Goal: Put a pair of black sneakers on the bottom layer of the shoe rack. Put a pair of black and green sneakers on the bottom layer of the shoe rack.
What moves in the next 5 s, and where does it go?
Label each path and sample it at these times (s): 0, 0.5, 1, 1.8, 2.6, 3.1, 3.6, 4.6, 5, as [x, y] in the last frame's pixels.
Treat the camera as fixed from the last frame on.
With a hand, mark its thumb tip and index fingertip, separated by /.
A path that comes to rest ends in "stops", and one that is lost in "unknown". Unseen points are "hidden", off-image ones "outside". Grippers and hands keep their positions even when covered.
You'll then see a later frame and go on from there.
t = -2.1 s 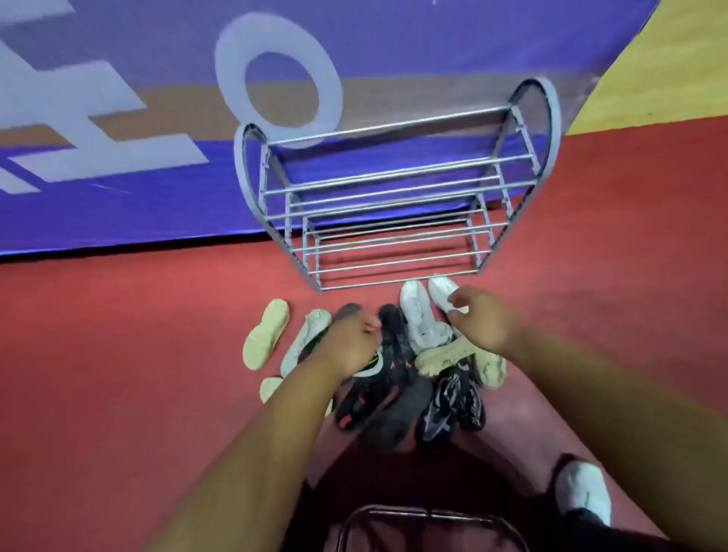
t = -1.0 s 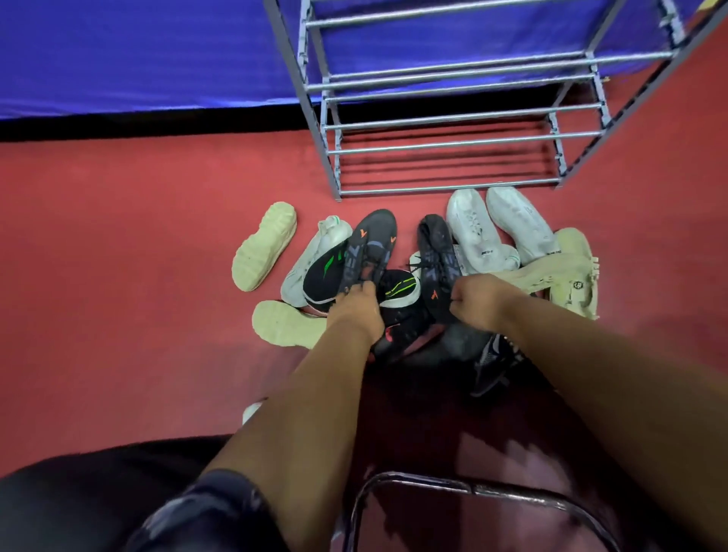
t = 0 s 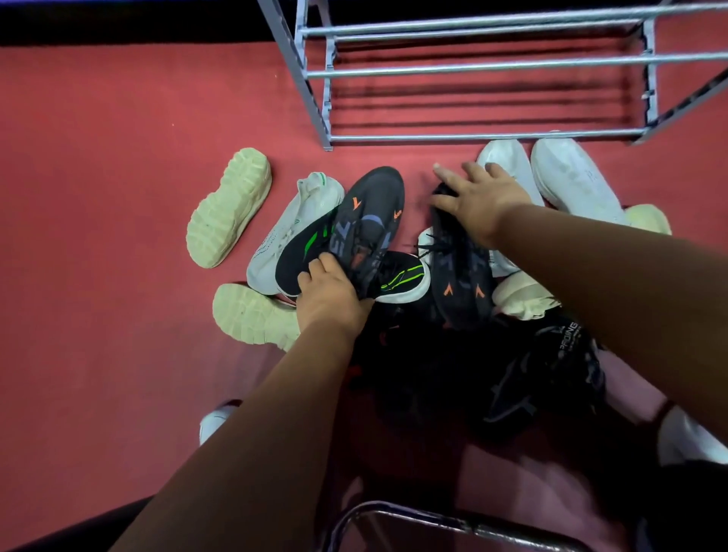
black sneaker with orange marks: [366, 225] [364, 219] [375, 172] [383, 108] [366, 78] [360, 97] stops
black sneaker with orange marks: [461, 262] [464, 247] [493, 221] [492, 128] [423, 78] [417, 95] stops
black and green sneaker: [305, 250] [305, 250] [305, 250] [305, 250] [305, 250] [305, 250] [348, 224] [341, 247] [348, 254]
black and green sneaker: [396, 279] [396, 279] [396, 279] [396, 279] [396, 279] [396, 279] [367, 280] [452, 227] [458, 243]
left hand: [374, 298]/[328, 264] [370, 294]/[326, 262] [392, 226]/[367, 220] [394, 159]/[354, 148] [387, 142]/[350, 119] [344, 158]/[335, 149] [337, 289]/[302, 228] [319, 309]/[294, 259] [318, 312]/[299, 265]
right hand: [473, 223]/[424, 191] [483, 200]/[442, 177] [541, 215]/[540, 159] [487, 182]/[523, 181] [415, 145]/[445, 110] [424, 164]/[437, 142] [391, 312]/[391, 258] [519, 237]/[508, 190] [522, 258]/[507, 205]

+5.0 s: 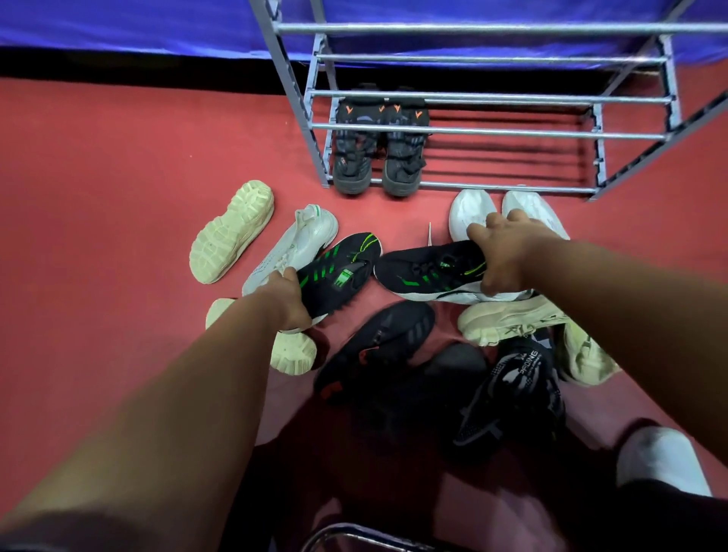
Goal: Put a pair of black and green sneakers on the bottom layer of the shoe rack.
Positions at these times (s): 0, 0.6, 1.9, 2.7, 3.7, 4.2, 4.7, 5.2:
black and green sneaker: [336, 277] [374, 227] [393, 233] [409, 250] [563, 222] [532, 143] [519, 138] [518, 143]
black and green sneaker: [432, 271] [426, 307] [397, 287] [374, 299] [447, 246] [468, 141] [472, 133] [471, 140]
left hand: [304, 326]/[290, 283] [316, 246]/[329, 229] [434, 265]/[395, 303] [415, 303]/[365, 303] [444, 281]/[414, 277] [470, 173]/[428, 161] [488, 179]/[449, 155] [467, 199]/[442, 144]
right hand: [486, 286]/[475, 241] [489, 292]/[460, 274] [446, 258]/[447, 204] [440, 281]/[468, 240] [550, 258]/[575, 259] [518, 181]/[556, 165] [496, 177]/[536, 159] [510, 190]/[549, 153]

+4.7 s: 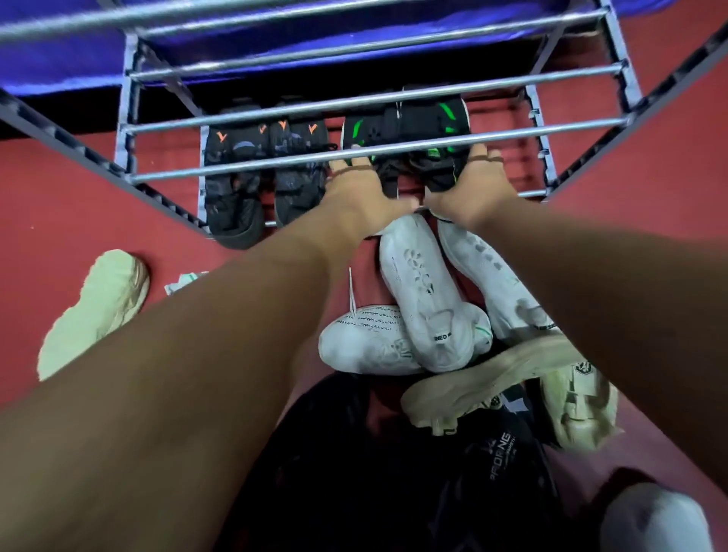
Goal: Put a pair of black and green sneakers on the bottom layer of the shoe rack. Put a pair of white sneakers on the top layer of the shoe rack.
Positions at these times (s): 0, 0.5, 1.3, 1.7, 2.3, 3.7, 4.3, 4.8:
white sneaker: [424, 291] [424, 291] [420, 279] [420, 282] [417, 352] [155, 96] [188, 74] [167, 79]
white sneaker: [497, 282] [497, 282] [489, 269] [494, 273] [532, 349] [272, 74] [283, 75] [268, 78]
left hand: [409, 203]/[357, 176] [390, 230]/[344, 164] [475, 310]/[395, 269] [475, 343]/[385, 294] [435, 421]/[379, 364] [166, 192]/[46, 118] [205, 182]/[105, 112] [184, 164]/[85, 116]
right hand: [419, 197]/[467, 164] [442, 210]/[481, 154] [482, 311]/[533, 270] [497, 345]/[535, 265] [515, 382]/[542, 348] [286, 158]/[345, 126] [277, 192]/[323, 100] [235, 177]/[283, 105]

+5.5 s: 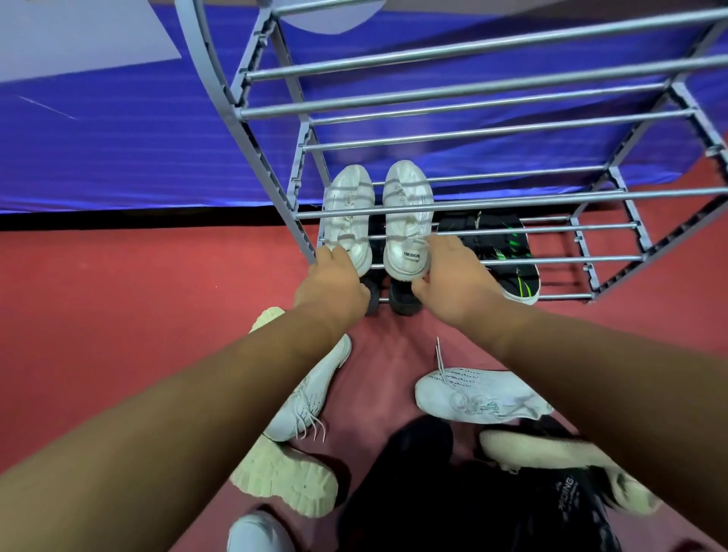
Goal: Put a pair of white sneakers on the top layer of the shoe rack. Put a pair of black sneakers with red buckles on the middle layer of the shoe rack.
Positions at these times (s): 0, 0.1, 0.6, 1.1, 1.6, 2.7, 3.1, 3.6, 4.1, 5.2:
white sneaker: [347, 219] [347, 245] stops
black sneaker with red buckle: [404, 461] [404, 461] [404, 461] [404, 461] [404, 465] [406, 451] [376, 404] [387, 433] [388, 436] [395, 442]
black sneaker with red buckle: [473, 496] [473, 496] [473, 496] [473, 496] [459, 514] [455, 470] [465, 399] [444, 409] [440, 398] [527, 372]
left hand: [355, 285]/[340, 264] [369, 300]/[354, 282] [359, 392]/[344, 374] [320, 461]/[326, 443] [396, 538]/[365, 454] [372, 525]/[354, 465] [399, 463]/[352, 434] [404, 502]/[347, 453] [413, 522]/[346, 458] [425, 515]/[399, 489]
right hand: [419, 282]/[426, 254] [427, 292]/[434, 264] [387, 382]/[381, 354] [406, 436]/[402, 409] [435, 491]/[438, 460] [489, 511]/[484, 461] [531, 453]/[529, 415] [475, 479]/[500, 431] [464, 489]/[494, 430] [551, 465]/[556, 437]

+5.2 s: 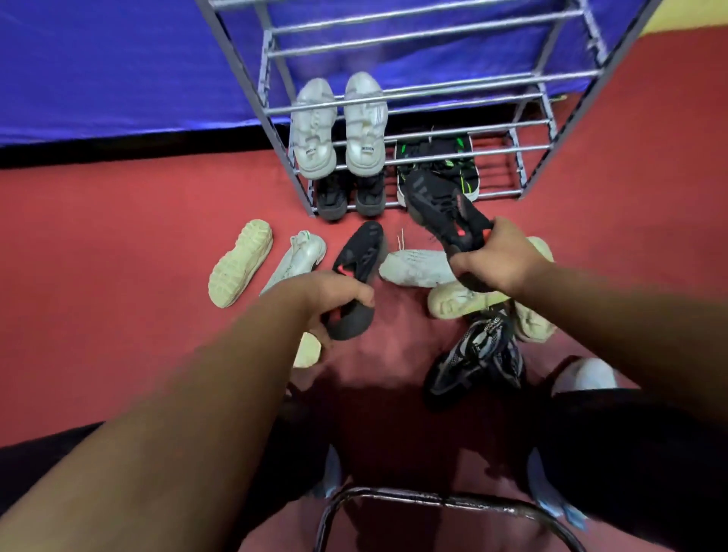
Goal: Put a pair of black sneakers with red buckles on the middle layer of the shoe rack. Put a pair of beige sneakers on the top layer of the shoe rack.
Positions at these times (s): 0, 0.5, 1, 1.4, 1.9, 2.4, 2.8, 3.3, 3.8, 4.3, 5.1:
black sneaker with red buckle: [355, 277] [379, 166] [439, 88] [419, 98] [418, 116] [420, 116] [416, 129] stops
black sneaker with red buckle: [448, 221] [513, 166] [489, 102] [466, 110] [465, 113] [465, 114] [465, 125] stops
beige sneaker: [305, 349] [305, 349] [305, 349] [305, 349] [305, 349] [305, 349] [305, 349] [305, 349] [305, 349] [305, 349] [262, 337]
left hand: [374, 308]/[359, 305] [391, 211]/[361, 213] [445, 135]/[421, 143] [440, 133]/[408, 145] [435, 172]/[395, 122] [434, 172]/[397, 122] [413, 173]/[406, 154] [385, 187]/[366, 195] [326, 304]/[323, 305] [301, 337]/[284, 333] [304, 363]/[307, 331]
right hand: [456, 269]/[464, 259] [516, 210]/[531, 206] [484, 141]/[500, 146] [458, 144]/[499, 119] [456, 163]/[484, 135] [455, 165]/[493, 127] [470, 180]/[503, 131] [445, 176]/[472, 145] [393, 283]/[405, 257] [374, 314]/[389, 295] [371, 327]/[382, 302]

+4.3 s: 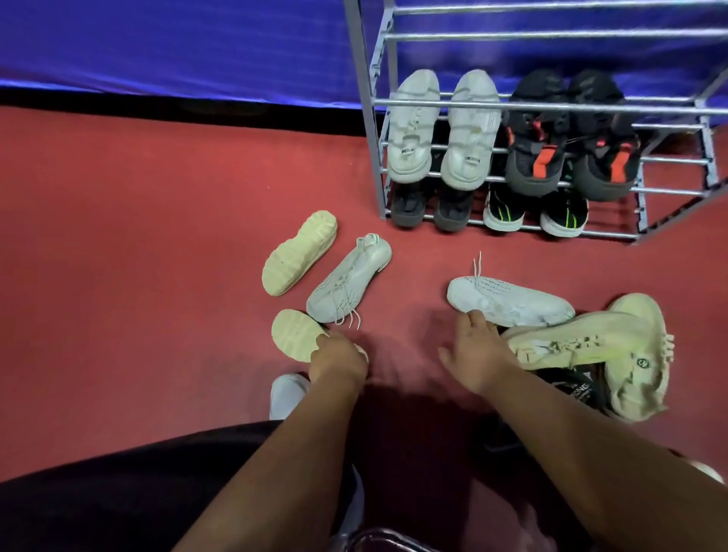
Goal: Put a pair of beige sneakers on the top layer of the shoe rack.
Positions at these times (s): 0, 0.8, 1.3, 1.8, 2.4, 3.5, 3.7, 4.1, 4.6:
beige sneaker: [307, 340] [309, 338] [410, 322] [433, 354] [430, 374] [420, 287] [420, 287] [424, 290] [439, 293]
beige sneaker: [299, 253] [299, 253] [299, 253] [299, 253] [299, 253] [297, 245] [296, 244] [322, 288] [341, 236]
left hand: [353, 352]/[334, 341] [347, 377]/[356, 342] [435, 340]/[411, 299] [419, 390]/[395, 365] [420, 380]/[409, 374] [326, 252]/[308, 231] [318, 260]/[297, 237] [342, 278]/[318, 277] [357, 260]/[330, 234]
right hand: [441, 347]/[460, 328] [431, 358]/[446, 331] [463, 307]/[459, 331] [462, 326]/[459, 341] [440, 362]/[441, 364] [407, 325]/[443, 277] [411, 326]/[441, 280] [418, 322]/[439, 288] [434, 306]/[459, 280]

